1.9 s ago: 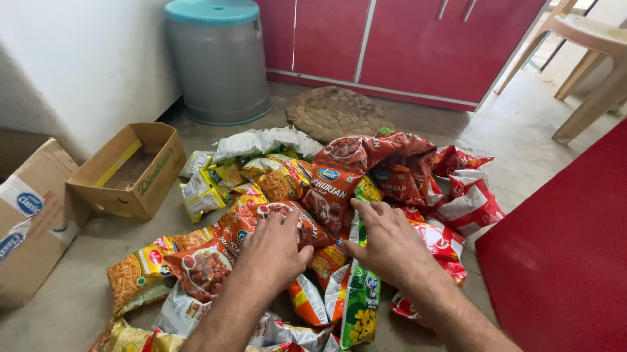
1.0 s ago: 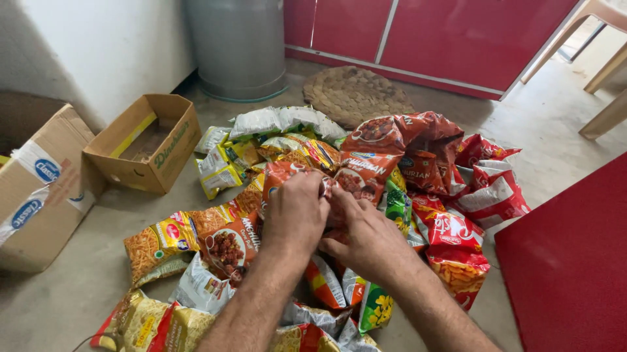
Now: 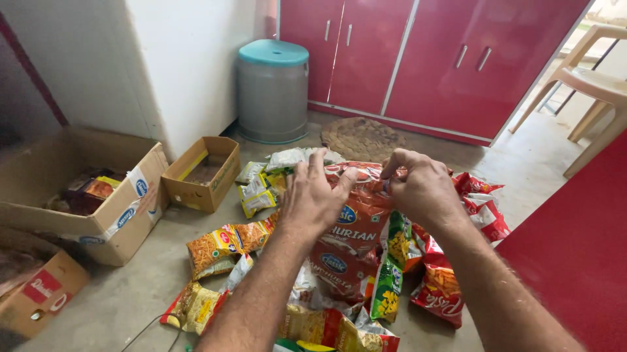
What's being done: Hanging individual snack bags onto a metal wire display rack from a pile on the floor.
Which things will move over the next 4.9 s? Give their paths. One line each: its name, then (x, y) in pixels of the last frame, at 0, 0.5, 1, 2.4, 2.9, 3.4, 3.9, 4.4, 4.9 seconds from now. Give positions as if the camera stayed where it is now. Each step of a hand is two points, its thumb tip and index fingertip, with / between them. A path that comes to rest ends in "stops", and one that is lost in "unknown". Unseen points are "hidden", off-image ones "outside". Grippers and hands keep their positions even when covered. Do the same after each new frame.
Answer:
strip of red-orange Manchurian snack bags: (353, 220) (346, 216) (333, 210) (299, 221) (282, 228) (286, 240) (322, 235) stops
left hand: (355, 172)/(320, 149) (347, 185)/(312, 164) (321, 160)/(288, 152) (266, 182)/(266, 194) (243, 192)/(236, 207) (224, 218)/(213, 223) (148, 266)/(121, 263) (87, 347)/(61, 339) outside/(47, 348)
right hand: (389, 184)/(387, 175) (388, 166)/(392, 172) (339, 214)/(364, 165) (303, 183)/(319, 152) (275, 198)/(288, 161) (268, 227)/(290, 176) (151, 312)/(158, 257) outside/(81, 337) outside/(63, 340)

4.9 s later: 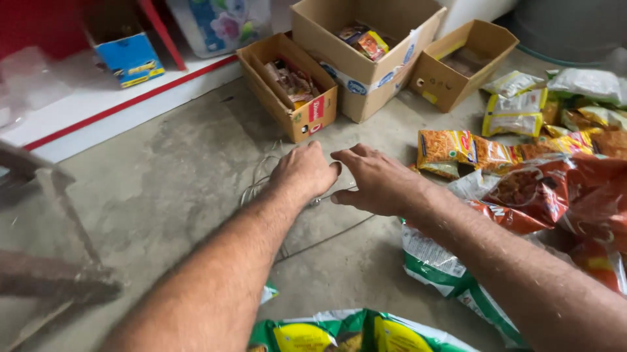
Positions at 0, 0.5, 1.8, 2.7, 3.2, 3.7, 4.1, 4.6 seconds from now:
metal wire hanger with tied cord: (294, 220) (294, 220) (294, 220) (295, 219) (369, 137) (438, 119) (451, 120) (532, 120)
left hand: (336, 168)/(314, 153) (326, 184)/(306, 170) (305, 223)/(305, 197) (332, 211)/(328, 198) (408, 132)/(404, 102) (385, 120)/(377, 103) (389, 112)/(401, 110) (427, 107)/(446, 96)
right hand: (335, 201)/(333, 153) (335, 222)/(336, 175) (342, 232)/(341, 187) (362, 221)/(360, 174) (430, 134)/(444, 129) (494, 120)/(510, 125) (475, 137)/(498, 88) (459, 137)/(487, 78)

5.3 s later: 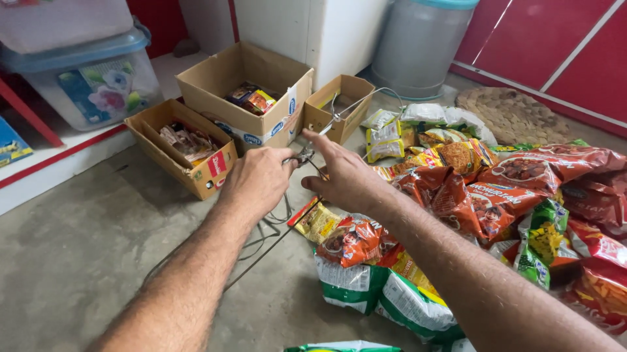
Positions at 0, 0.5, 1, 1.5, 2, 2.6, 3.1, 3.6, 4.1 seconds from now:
strip of red-orange Manchurian snack bags: (460, 200) (460, 200) (447, 205) (431, 203) (417, 203) (417, 200) (416, 201) (370, 175) (375, 177)
metal wire hanger with tied cord: (294, 176) (280, 185) (290, 189) (267, 190) (275, 194) (288, 194) (288, 194) (291, 191) (297, 188)
left hand: (296, 162)/(294, 158) (273, 171)/(276, 169) (286, 174)/(286, 178) (250, 185)/(256, 187) (276, 188)/(277, 178) (290, 181)/(295, 181) (286, 184)/(296, 181) (285, 178)/(291, 173) (293, 176)/(300, 175)
right hand: (306, 185)/(306, 132) (332, 216)/(324, 172) (381, 229)/(376, 218) (349, 174)/(345, 155) (335, 166)/(336, 156) (355, 166)/(349, 135) (337, 177)/(350, 157) (358, 193)/(388, 143) (394, 189)/(397, 186)

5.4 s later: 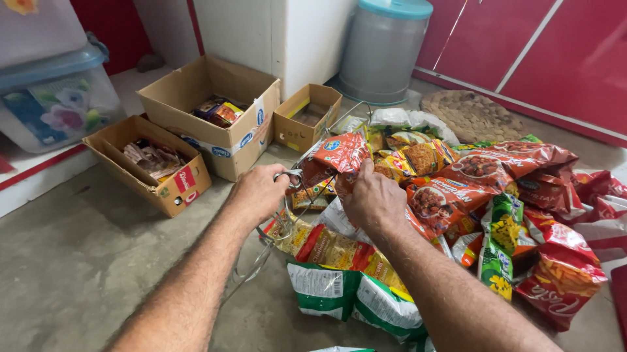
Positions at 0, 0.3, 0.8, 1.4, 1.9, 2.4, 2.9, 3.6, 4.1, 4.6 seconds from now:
strip of red-orange Manchurian snack bags: (353, 166) (350, 163) (352, 163) (350, 160) (343, 158) (320, 144) (326, 146) (385, 180) (337, 152) (418, 185)
metal wire hanger with tied cord: (292, 191) (292, 189) (298, 187) (304, 181) (304, 181) (299, 168) (304, 168) (301, 168) (304, 165) (320, 170)
left hand: (286, 177)/(289, 178) (286, 177)/(286, 177) (291, 179)/(296, 184) (310, 182)/(301, 181) (303, 179)/(296, 183) (298, 170)/(293, 163) (310, 166)/(294, 159) (304, 181)/(298, 165) (306, 173)/(298, 156) (327, 173)/(317, 153)
right hand: (350, 188)/(369, 172) (354, 194)/(368, 172) (346, 194)/(366, 156) (349, 188)/(372, 154) (360, 182)/(368, 170) (326, 161)/(340, 148) (345, 163)/(345, 151) (322, 170)/(322, 157) (360, 174)/(355, 136) (362, 153)/(362, 127)

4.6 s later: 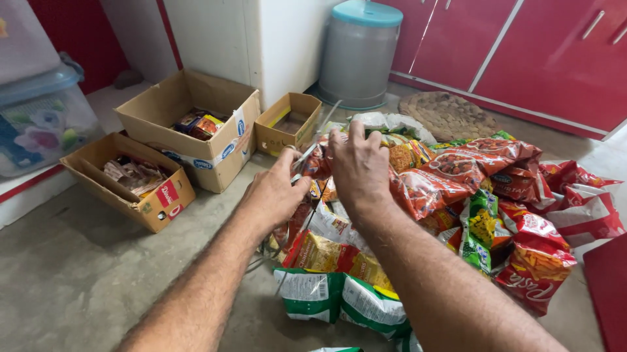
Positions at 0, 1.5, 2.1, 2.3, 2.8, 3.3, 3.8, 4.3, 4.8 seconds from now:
strip of red-orange Manchurian snack bags: (397, 186) (336, 162) (379, 170) (372, 157) (321, 121) (307, 139) (306, 145) (309, 140) (305, 135)
metal wire hanger with tied cord: (302, 176) (293, 167) (286, 160) (283, 155) (281, 147) (265, 135) (263, 136) (271, 131) (266, 131)
left hand: (309, 179)/(298, 160) (297, 161)/(287, 144) (288, 162)/(279, 141) (285, 157)/(278, 140) (287, 144)/(286, 118) (269, 120)/(261, 96) (266, 122)/(260, 97) (273, 132)/(272, 103) (267, 131)/(262, 102)
right hand: (342, 158)/(341, 132) (353, 178)/(361, 163) (312, 160)/(308, 140) (335, 170)/(305, 123) (330, 139)/(314, 118) (309, 166)/(318, 117) (323, 158)/(337, 155) (320, 144)/(337, 134) (300, 138)/(299, 83)

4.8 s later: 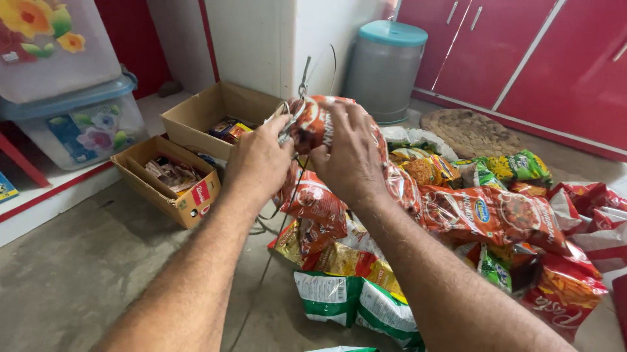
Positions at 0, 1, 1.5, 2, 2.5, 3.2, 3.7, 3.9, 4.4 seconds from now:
strip of red-orange Manchurian snack bags: (328, 147) (374, 157) (314, 179) (302, 187) (298, 189) (294, 189) (304, 187) (303, 182) (294, 173)
metal wire hanger with tied cord: (292, 142) (302, 138) (298, 125) (299, 128) (289, 136) (287, 132) (301, 118) (297, 100) (278, 89)
left hand: (293, 142)/(290, 116) (304, 132)/(303, 106) (300, 119)/(292, 96) (303, 124)/(297, 101) (294, 131)/(284, 115) (293, 121)/(284, 111) (307, 107)/(301, 99) (304, 89)/(297, 87) (282, 70)/(281, 71)
right hand: (323, 149)/(325, 99) (311, 148)/(312, 112) (308, 159)/(326, 116) (303, 145)/(310, 113) (302, 141)/(307, 120) (294, 157)/(301, 125) (298, 136)/(306, 113) (296, 134)/(310, 93) (276, 131)/(311, 78)

